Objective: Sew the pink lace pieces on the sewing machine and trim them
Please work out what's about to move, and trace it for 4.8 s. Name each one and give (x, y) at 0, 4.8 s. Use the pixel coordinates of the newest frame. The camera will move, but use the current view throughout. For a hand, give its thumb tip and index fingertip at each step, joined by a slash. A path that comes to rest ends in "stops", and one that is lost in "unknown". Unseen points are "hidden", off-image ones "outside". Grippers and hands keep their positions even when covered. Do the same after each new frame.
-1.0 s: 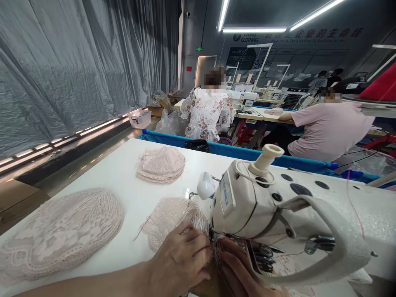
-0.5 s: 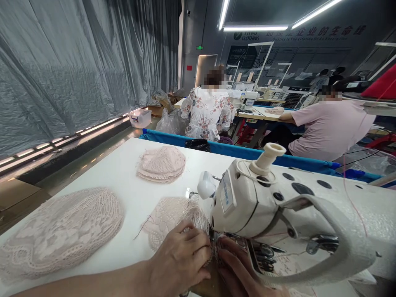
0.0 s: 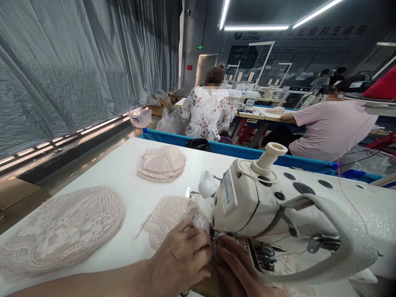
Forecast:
left hand: (214, 264)/(213, 254) (216, 255)/(214, 258)

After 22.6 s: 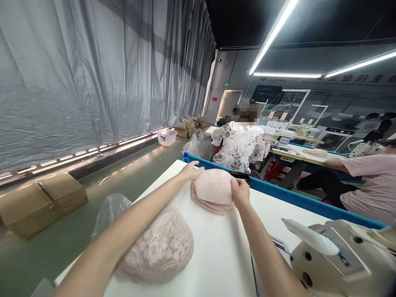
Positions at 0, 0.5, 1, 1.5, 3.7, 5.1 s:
pink floral lace piece: (158, 243) (158, 243) (150, 244) (155, 247) outside outside
left hand: (205, 170)/(202, 166) (205, 192)/(206, 181) (176, 244)/(178, 249) (178, 235)/(177, 233) outside outside

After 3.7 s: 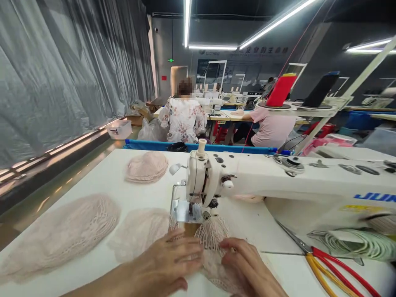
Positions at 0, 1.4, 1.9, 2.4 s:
pink floral lace piece: (217, 252) (217, 252) (226, 237) (226, 237)
pink floral lace piece: (142, 233) (153, 244) (154, 233) (156, 221)
left hand: (186, 279)/(206, 263) (161, 234)/(178, 226) unknown
right hand: (225, 291)/(223, 263) (218, 286)/(203, 262) (235, 186)/(228, 180) (249, 190)/(243, 189)

